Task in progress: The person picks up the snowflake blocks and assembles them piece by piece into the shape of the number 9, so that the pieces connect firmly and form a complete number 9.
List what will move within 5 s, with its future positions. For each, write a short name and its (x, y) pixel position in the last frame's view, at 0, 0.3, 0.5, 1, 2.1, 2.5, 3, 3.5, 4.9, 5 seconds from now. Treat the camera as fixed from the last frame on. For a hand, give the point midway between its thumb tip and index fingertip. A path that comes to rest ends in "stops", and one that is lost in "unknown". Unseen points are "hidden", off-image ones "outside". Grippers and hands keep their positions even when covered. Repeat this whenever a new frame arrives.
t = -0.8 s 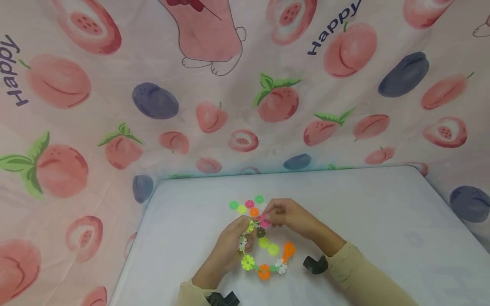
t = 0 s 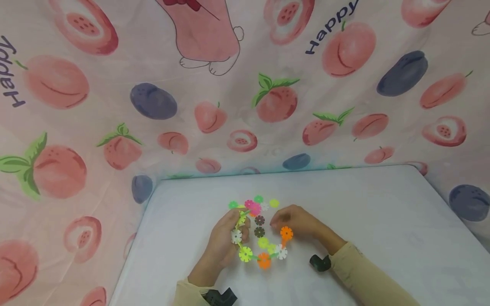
multicolored snowflake block chain: (246, 253) (246, 252) (247, 252) (247, 253) (245, 260) (248, 260) (253, 260) (257, 272) stops
pink snowflake block: (255, 209) (255, 207) (255, 207) (255, 207) (256, 214) (256, 212) (256, 213) (254, 224) (237, 223) (236, 223)
yellow snowflake block: (270, 249) (270, 249) (269, 247) (275, 243) (269, 212) (267, 213) (265, 212) (262, 222) (251, 224) (251, 224)
left hand: (245, 212) (245, 210) (245, 209) (245, 210) (248, 213) (247, 212) (251, 211) (252, 220) stops
right hand: (273, 226) (273, 237) (272, 240) (277, 239) (271, 214) (270, 215) (269, 215) (265, 225) (268, 214) (268, 213)

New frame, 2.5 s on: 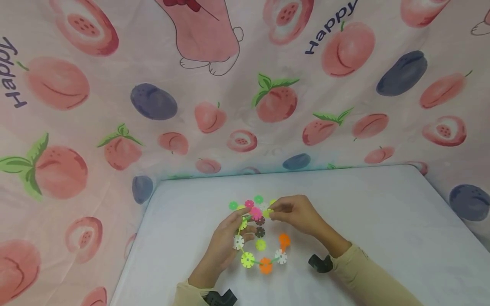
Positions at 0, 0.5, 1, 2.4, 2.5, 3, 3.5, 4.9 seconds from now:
multicolored snowflake block chain: (248, 260) (253, 260) (257, 272) stops
pink snowflake block: (256, 212) (257, 213) (254, 224) (237, 223) (236, 223) (236, 223) (237, 223) (246, 228)
yellow snowflake block: (267, 213) (266, 213) (262, 222) (251, 224) stops
brown snowflake block: (260, 232) (260, 232) (260, 232) (260, 232) (260, 232) (259, 231) hidden (262, 216)
left hand: (247, 212) (251, 211) (253, 220) stops
right hand: (271, 215) (269, 215) (265, 225) (268, 214) (268, 213) (261, 231) (265, 232) (267, 214)

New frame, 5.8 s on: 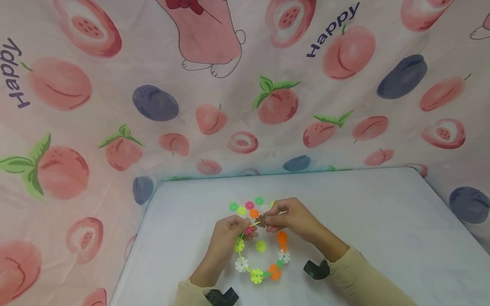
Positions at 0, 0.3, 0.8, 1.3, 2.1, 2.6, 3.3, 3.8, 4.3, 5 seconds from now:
multicolored snowflake block chain: (256, 276) (256, 277) (269, 278) (277, 270) (281, 270) (280, 272) (274, 275) (274, 275) (276, 271) (281, 275)
pink snowflake block: (249, 230) (251, 231) (249, 236) (246, 234) (246, 233) (245, 235) (244, 236) (245, 235) (245, 238) (246, 241)
brown snowflake block: (262, 220) (263, 222) (260, 222) (255, 217) (253, 214) (253, 216) (253, 218) (255, 220) stops
yellow snowflake block: (261, 247) (261, 247) (261, 247) (261, 247) (261, 245) (266, 241) (274, 226) (280, 215) (267, 219) (263, 221)
right hand: (267, 220) (267, 221) (266, 217) (274, 216) (257, 249) (264, 243) (285, 225) (279, 215) (270, 220) (267, 226)

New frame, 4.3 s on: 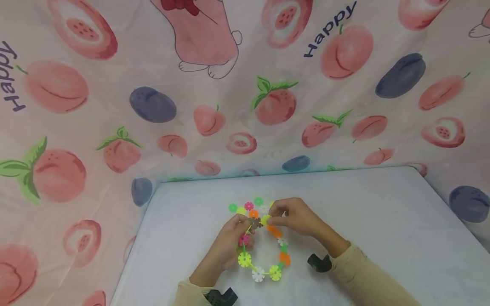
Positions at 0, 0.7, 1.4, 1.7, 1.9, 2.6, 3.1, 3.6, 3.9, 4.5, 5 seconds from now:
multicolored snowflake block chain: (276, 273) (280, 276) (278, 281) (280, 274) (279, 274) (279, 276) (279, 278) (281, 273) (281, 271) (278, 250) (276, 239)
pink snowflake block: (244, 240) (245, 242) (247, 246) (243, 242) (242, 242) (242, 246) (243, 245) (246, 246) (248, 245) (240, 236) (240, 219)
yellow snowflake block: (248, 229) (249, 232) (251, 235) (246, 232) (245, 231) (246, 236) (247, 236) (249, 236) (250, 235) (242, 226) (244, 210)
brown snowflake block: (253, 223) (255, 225) (257, 227) (253, 223) (252, 223) (253, 228) (254, 229) (255, 229) (256, 228) (245, 216) (248, 202)
yellow snowflake block: (266, 220) (262, 223) (264, 224) (257, 221) (256, 220) (259, 227) (261, 227) (261, 227) (262, 226) (251, 212) (256, 200)
left hand: (253, 221) (254, 226) (255, 228) (251, 224) (251, 224) (251, 229) (253, 229) (254, 229) (255, 228) (245, 218) (247, 210)
right hand: (269, 221) (265, 227) (268, 226) (275, 218) (279, 223) (274, 222) (272, 224) (270, 223) (270, 221) (275, 215) (277, 204)

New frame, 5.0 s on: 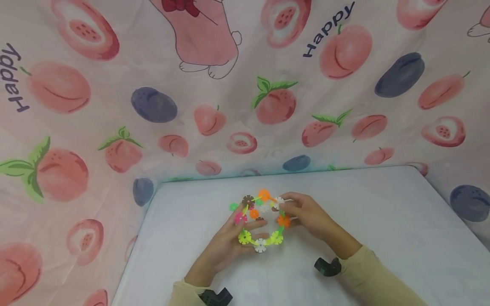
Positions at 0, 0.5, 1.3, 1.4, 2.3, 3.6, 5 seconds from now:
multicolored snowflake block chain: (276, 238) (276, 232) (262, 215) (261, 214) (243, 206) (237, 200) (237, 199)
pink snowflake block: (240, 218) (238, 218) (225, 228) (224, 227) (218, 230) (220, 223) (229, 228)
yellow snowflake block: (244, 209) (242, 209) (221, 218) (221, 217) (211, 222) (211, 217) (219, 224)
brown snowflake block: (248, 201) (242, 200) (217, 209) (217, 207) (203, 217) (201, 212) (208, 220)
yellow snowflake block: (256, 199) (249, 196) (221, 202) (221, 201) (205, 209) (200, 206) (203, 212)
left hand: (248, 209) (256, 221) (252, 226) (251, 226) (247, 221) (242, 211) (248, 216)
right hand: (278, 203) (273, 197) (268, 213) (265, 217) (264, 223) (259, 219) (254, 221)

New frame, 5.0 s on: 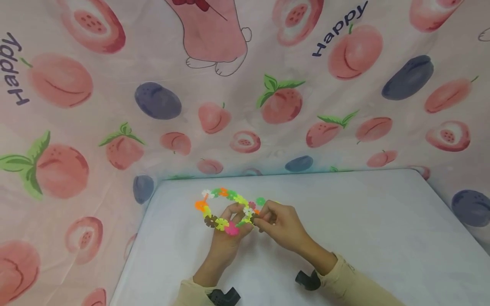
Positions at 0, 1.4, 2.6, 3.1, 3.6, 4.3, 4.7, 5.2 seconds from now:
multicolored snowflake block chain: (240, 199) (240, 202) (239, 202) (237, 201) (235, 199) (226, 197) (224, 198) (222, 195)
pink snowflake block: (232, 229) (231, 231) (229, 238) (225, 234) (219, 225) (219, 226) (221, 226) (224, 231)
yellow snowflake block: (221, 224) (221, 227) (217, 236) (213, 229) (209, 220) (208, 223) (210, 226) (213, 231)
brown snowflake block: (211, 220) (210, 224) (207, 234) (203, 228) (199, 218) (198, 222) (200, 226) (202, 232)
yellow snowflake block: (206, 212) (206, 215) (203, 226) (199, 221) (196, 212) (192, 216) (193, 221) (194, 226)
brown snowflake block: (255, 218) (255, 220) (254, 221) (252, 219) (248, 218) (243, 211) stops
yellow snowflake block: hidden hidden (276, 206) (276, 205) (276, 207) (270, 213) (263, 215) (258, 216)
left hand: (251, 216) (255, 219) (254, 221) (255, 219) (251, 215) (246, 211) stops
right hand: (258, 221) (259, 223) (284, 204) (281, 205) (277, 208) (272, 210) (267, 213) (263, 215)

